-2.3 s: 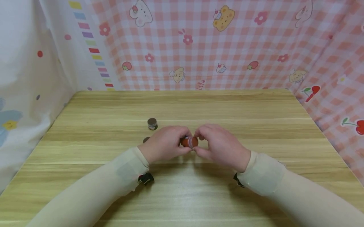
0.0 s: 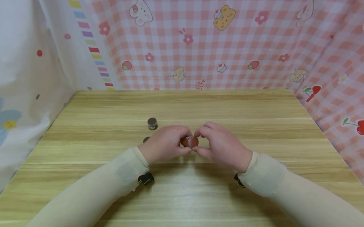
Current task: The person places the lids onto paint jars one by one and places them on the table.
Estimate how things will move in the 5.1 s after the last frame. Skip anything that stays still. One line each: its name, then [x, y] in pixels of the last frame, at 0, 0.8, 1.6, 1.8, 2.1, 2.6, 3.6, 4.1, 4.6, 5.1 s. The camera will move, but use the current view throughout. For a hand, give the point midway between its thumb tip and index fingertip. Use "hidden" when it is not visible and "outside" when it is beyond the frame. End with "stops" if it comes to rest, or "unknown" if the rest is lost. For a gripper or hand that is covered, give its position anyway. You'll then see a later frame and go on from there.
small orange-red paint jar with clear lid: [190, 142] [190, 141] [191, 142] [191, 142] [191, 143] [190, 142] [192, 142] [173, 124] [157, 114] [167, 117]
left hand: [189, 144] [189, 144] [190, 144] [190, 144] [190, 144] [189, 144] [190, 144] [176, 127] [162, 118] [169, 121]
right hand: [193, 143] [193, 143] [194, 144] [194, 143] [194, 144] [193, 143] [192, 143] [201, 129] [211, 121] [221, 113]

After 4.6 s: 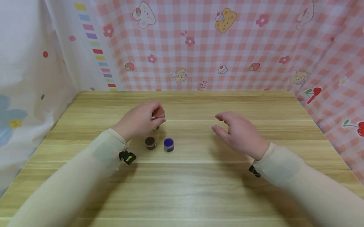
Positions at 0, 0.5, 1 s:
small orange-red paint jar with clear lid: [159, 115] [168, 117] [172, 122]
left hand: [163, 118] [170, 121] [173, 126]
right hand: [212, 122] [222, 114] [226, 113]

